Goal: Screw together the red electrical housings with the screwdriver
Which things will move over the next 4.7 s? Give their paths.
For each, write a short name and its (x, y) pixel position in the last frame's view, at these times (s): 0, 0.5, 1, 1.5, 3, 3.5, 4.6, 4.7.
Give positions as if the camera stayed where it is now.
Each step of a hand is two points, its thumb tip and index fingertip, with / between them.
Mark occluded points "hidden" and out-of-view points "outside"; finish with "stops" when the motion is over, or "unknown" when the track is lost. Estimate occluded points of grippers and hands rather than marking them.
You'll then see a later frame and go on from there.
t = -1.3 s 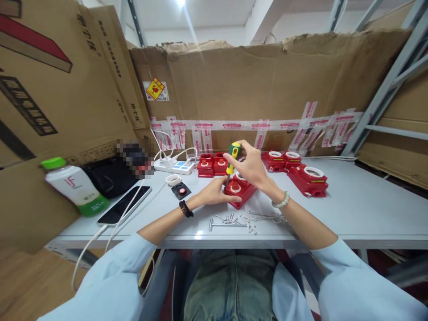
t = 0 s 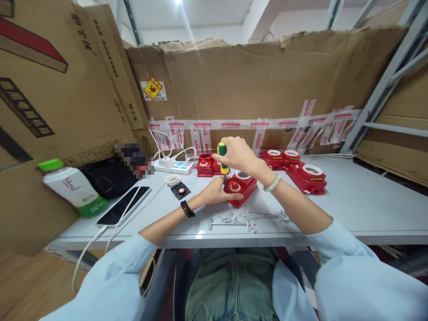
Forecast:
green and yellow screwdriver: (223, 162) (226, 161) (227, 159) (227, 159) (225, 159) (226, 158) (264, 147) (264, 149)
red housing cover with white rings: (239, 184) (240, 182) (234, 180) (233, 180) (232, 180) (233, 179) stops
red housing base: (241, 195) (241, 194) (234, 191) stops
left hand: (244, 197)/(240, 185) (232, 178)/(234, 180) (232, 178)/(232, 180) (233, 180)/(226, 180) (233, 179)/(226, 177) (229, 185)/(227, 181) (237, 186)/(234, 164) (238, 189)/(236, 164)
right hand: (216, 154)/(224, 153) (218, 157)/(226, 153) (223, 157)/(222, 152) (218, 154)/(224, 148) (218, 157)/(226, 154) (221, 155)/(228, 153) (255, 144)/(259, 142) (255, 148)/(258, 146)

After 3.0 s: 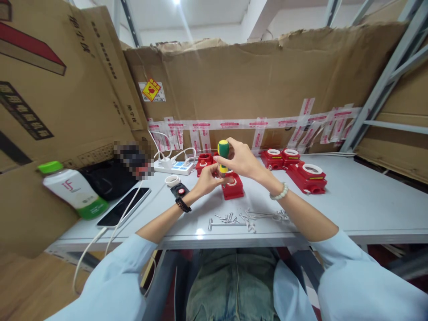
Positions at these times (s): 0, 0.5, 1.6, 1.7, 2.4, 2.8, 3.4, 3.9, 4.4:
green and yellow screwdriver: (223, 159) (225, 158) (263, 147) (262, 148) (251, 161) (243, 162) (256, 161) (271, 155) (274, 153)
red housing cover with white rings: (231, 180) (232, 179) (231, 176) (231, 177) (226, 169) (210, 156) (218, 167) (231, 182) (246, 174)
red housing base: (233, 190) (232, 189) (232, 189) (232, 189) (232, 189) (232, 189) (232, 189) (234, 194) (247, 184)
black insert plate: hidden hidden hidden hidden hidden (227, 175) (239, 160) (253, 152) (254, 149)
left hand: (232, 179)/(225, 177) (228, 185)/(226, 181) (236, 186)/(233, 164) (237, 189)/(235, 164) (233, 182)/(227, 155) (216, 158)/(213, 149) (225, 179)/(220, 157) (234, 200)/(237, 168) (247, 188)/(249, 164)
right hand: (216, 158)/(224, 154) (219, 155)/(227, 153) (254, 144)/(258, 142) (253, 148)/(257, 146) (242, 161)/(244, 161) (230, 165)/(241, 168) (240, 158)/(246, 159) (252, 148)/(261, 150) (254, 146)/(261, 148)

